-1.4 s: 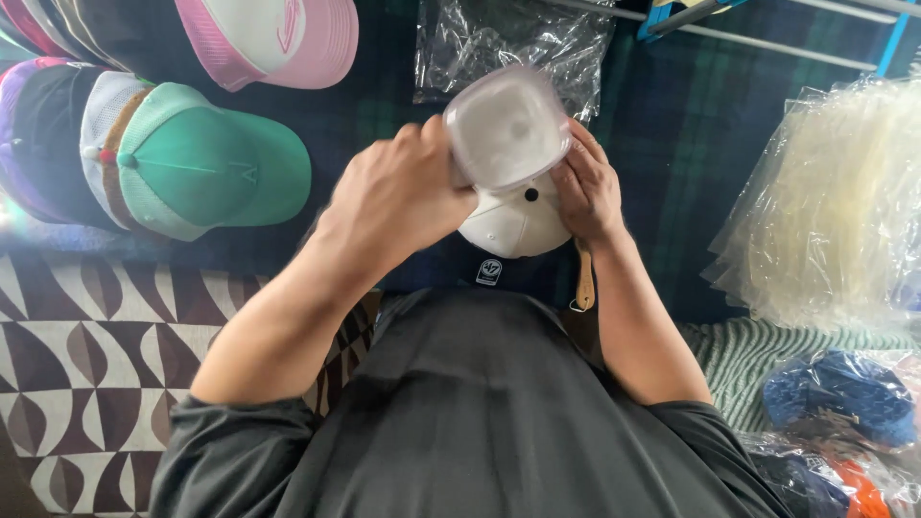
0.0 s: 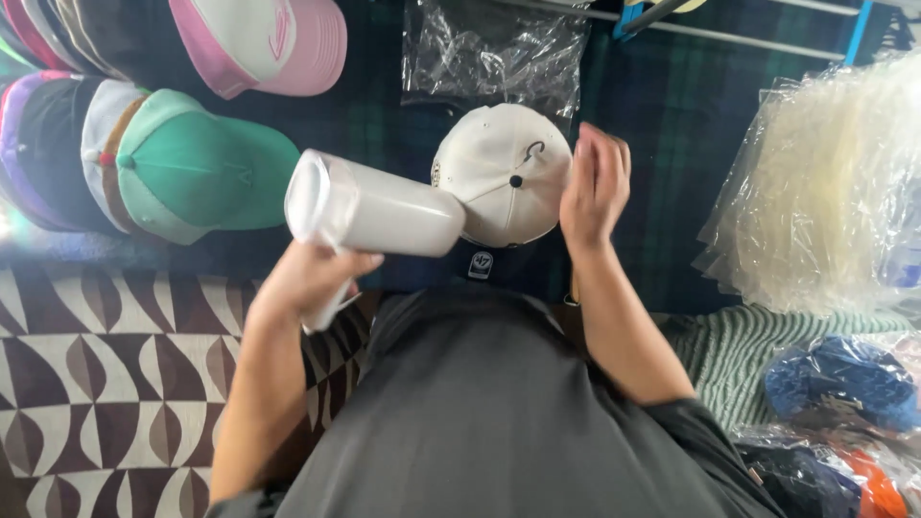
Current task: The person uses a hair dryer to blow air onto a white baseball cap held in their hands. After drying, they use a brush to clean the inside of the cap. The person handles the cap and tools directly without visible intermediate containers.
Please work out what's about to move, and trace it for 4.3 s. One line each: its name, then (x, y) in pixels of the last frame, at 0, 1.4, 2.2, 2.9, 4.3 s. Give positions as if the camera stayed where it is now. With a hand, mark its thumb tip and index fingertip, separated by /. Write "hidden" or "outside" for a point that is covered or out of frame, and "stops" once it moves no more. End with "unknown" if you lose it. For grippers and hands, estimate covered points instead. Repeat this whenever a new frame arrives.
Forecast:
white baseball cap with dark brim: (502, 184) (511, 188) (515, 192) (517, 199) (509, 203)
white handheld hair dryer: (371, 213) (539, 64) (637, 230) (617, 269) (595, 292)
left hand: (384, 255)/(375, 231) (493, 211)/(496, 191) (490, 217)/(491, 185) (484, 212)/(490, 186) (468, 209)/(459, 171)
right hand: (583, 152)/(573, 142) (569, 70)/(581, 68) (633, 265)/(617, 266) (600, 297)/(583, 310) (622, 314)/(580, 322)

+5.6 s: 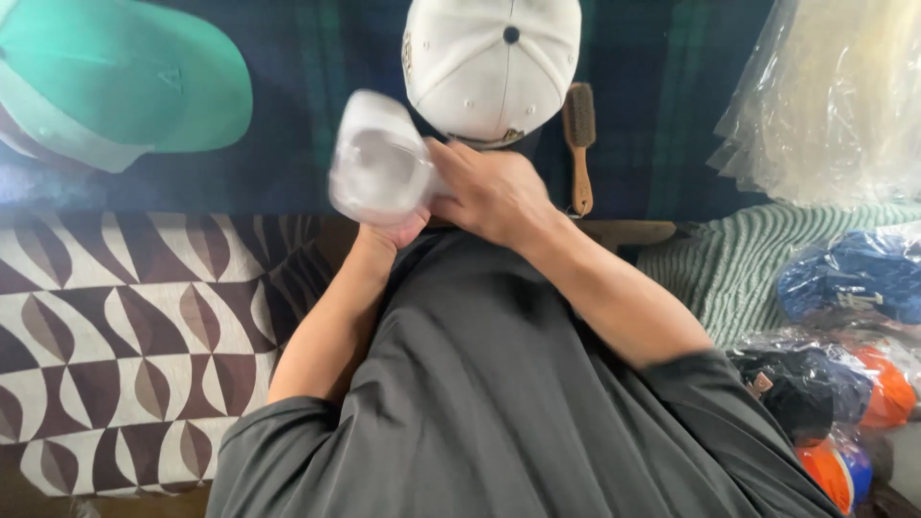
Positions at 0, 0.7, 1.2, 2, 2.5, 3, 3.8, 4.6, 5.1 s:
white baseball cap with dark brim: (491, 69) (489, 93) (496, 79) (493, 93) (495, 87) (493, 77) (489, 93) (492, 63) (492, 64)
white handheld hair dryer: (383, 161) (586, 191) (457, 203) (610, 186) (523, 216) (379, 167) (647, 6) outside (686, 83)
left hand: (404, 143)/(427, 143) (418, 159)/(424, 153) (370, 155)/(418, 159) (422, 162)/(428, 151) (413, 166)/(419, 159) (395, 165)/(423, 160) outside outside outside
right hand: (429, 204)/(435, 148) (587, 228)/(622, 211) (487, 245)/(495, 188) (625, 228)/(654, 221) (558, 247)/(564, 216) (427, 213)/(429, 158) (628, 70)/(641, 41) outside (686, 111)/(681, 120)

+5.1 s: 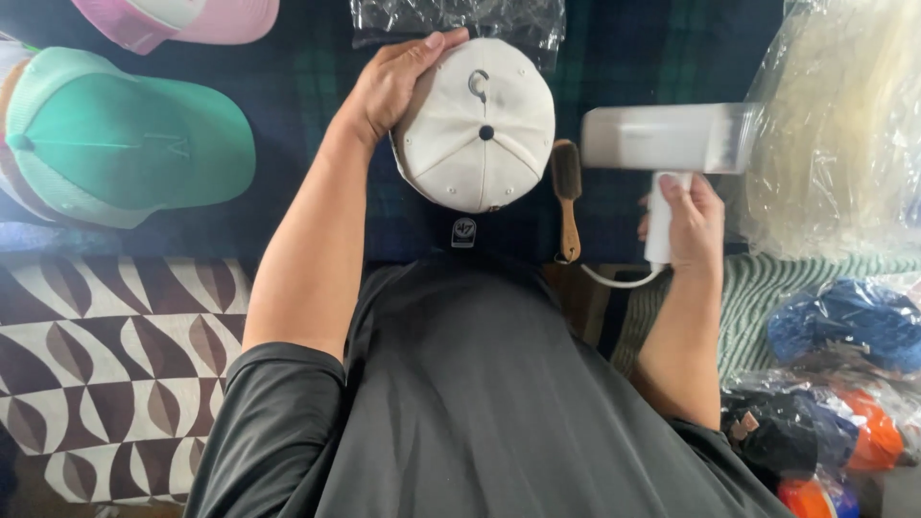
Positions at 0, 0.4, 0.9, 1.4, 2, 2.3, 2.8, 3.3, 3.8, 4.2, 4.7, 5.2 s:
white baseball cap with dark brim: (473, 137) (470, 139) (468, 138) (485, 95) (484, 42) (488, 54) (361, 150) (434, 185) (484, 226) (476, 219) (458, 241) (468, 237)
white handheld hair dryer: (666, 144) (666, 118) (659, 134) stops
wooden cleaning brush: (567, 196) (567, 196) (567, 196) (567, 196) (567, 196) (567, 196) (567, 196) (568, 182) (577, 230) (422, 234) (433, 198) (427, 243)
left hand: (437, 37)/(464, 36) (425, 41)/(452, 39) (365, 156)/(364, 128) (396, 71)/(411, 41) (401, 88)/(398, 73) (415, 107)/(407, 80) (443, 305)/(353, 239) (390, 278)/(383, 253) (406, 233)/(417, 217) (406, 246)/(415, 216) (397, 267)/(407, 237) (404, 268)/(414, 238)
right hand: (663, 175)/(659, 181) (659, 172)/(690, 141) (631, 185)/(664, 162) (578, 80)/(533, 60) (558, 90)/(547, 71) (545, 116)/(555, 92) (393, 307)/(395, 264) (557, 222)/(577, 211) (615, 278)/(625, 251) (464, 259)/(465, 238) (465, 239)/(464, 221) (473, 248)/(471, 229)

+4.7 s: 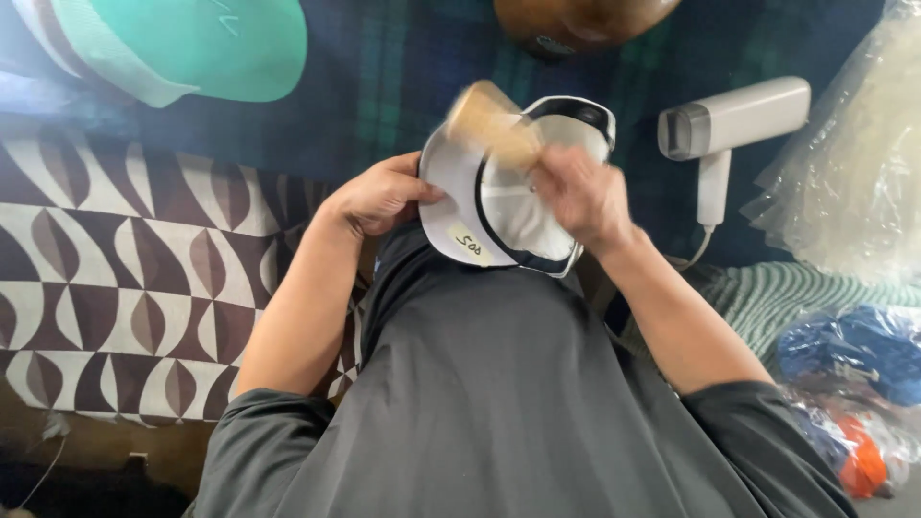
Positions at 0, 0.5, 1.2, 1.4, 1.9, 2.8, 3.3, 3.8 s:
white baseball cap with dark brim: (515, 184) (524, 183) (532, 151) (535, 154) (524, 135) (523, 98) (543, 104) (524, 110)
wooden cleaning brush: (499, 132) (484, 179) (472, 221) (502, 145) (501, 171) (514, 168) (524, 161) (564, 126)
left hand: (447, 199)/(461, 171) (452, 203)/(467, 174) (441, 129)/(459, 128) (446, 120)/(460, 121) (435, 120)/(449, 115) (430, 183)/(427, 154) (444, 182)/(445, 149) (440, 180)/(443, 148)
right hand: (522, 183)/(526, 163) (530, 194)/(532, 173) (525, 231)/(518, 209) (540, 208)/(534, 190) (527, 234)/(525, 213) (549, 217)/(551, 190) (554, 216)/(545, 188) (562, 182)/(574, 158)

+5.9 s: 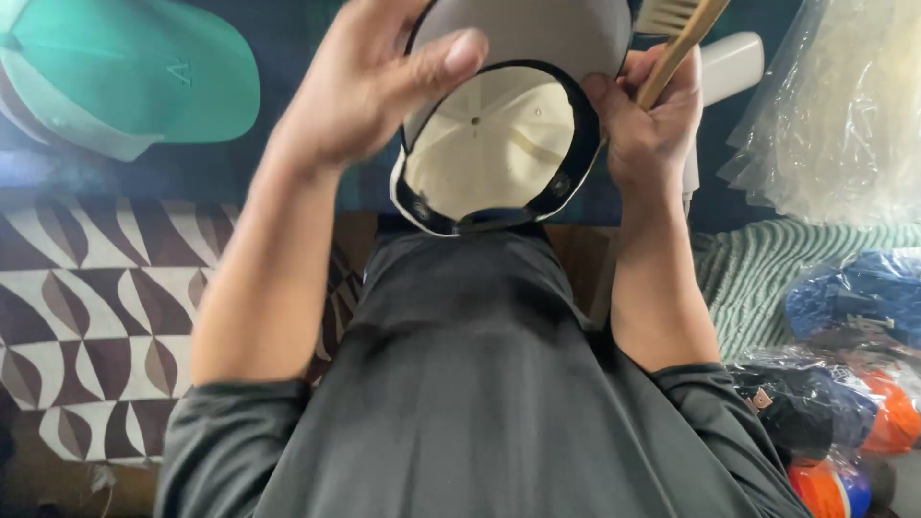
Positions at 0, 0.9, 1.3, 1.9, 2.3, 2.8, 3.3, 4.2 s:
white baseball cap with dark brim: (504, 108) (518, 72) (517, 51) (525, 62) (509, 69) (493, 77) (513, 81) (555, 71)
wooden cleaning brush: (679, 36) (537, 103) (514, 151) (466, 181) (501, 94) (459, 185) (520, 132) (519, 152)
right hand: (590, 79)/(633, 78) (591, 164)/(594, 124) (559, 195)/(547, 167) (520, 201)/(509, 171) (532, 168)/(529, 154) (511, 218)/(502, 184) (547, 183)/(545, 148) (538, 193)/(531, 159)

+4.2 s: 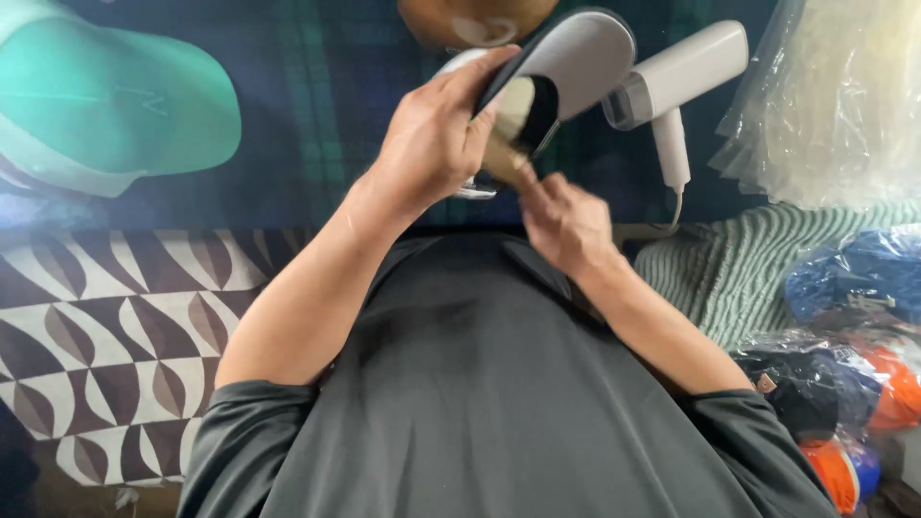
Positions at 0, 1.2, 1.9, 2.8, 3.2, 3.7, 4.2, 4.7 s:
white baseball cap with dark brim: (530, 89) (517, 100) (509, 120) (478, 96) (484, 93) (507, 111) (450, 89) (492, 105)
wooden cleaning brush: (504, 163) (476, 171) (470, 177) (541, 99) (545, 104) (496, 127) (486, 202) outside
left hand: (493, 106)/(506, 54) (451, 112)/(441, 71) (441, 121)/(430, 84) (418, 113)/(411, 64) (407, 104)/(403, 47) (445, 89)/(451, 37) (364, 71)/(360, 33) (397, 134)/(340, 82)
right hand: (526, 202)/(516, 170) (513, 217)/(506, 195) (500, 203)/(503, 176) (550, 166)/(561, 135) (559, 180)/(565, 149) (540, 180)/(532, 156) (554, 238)/(542, 213) (638, 87)/(670, 94)

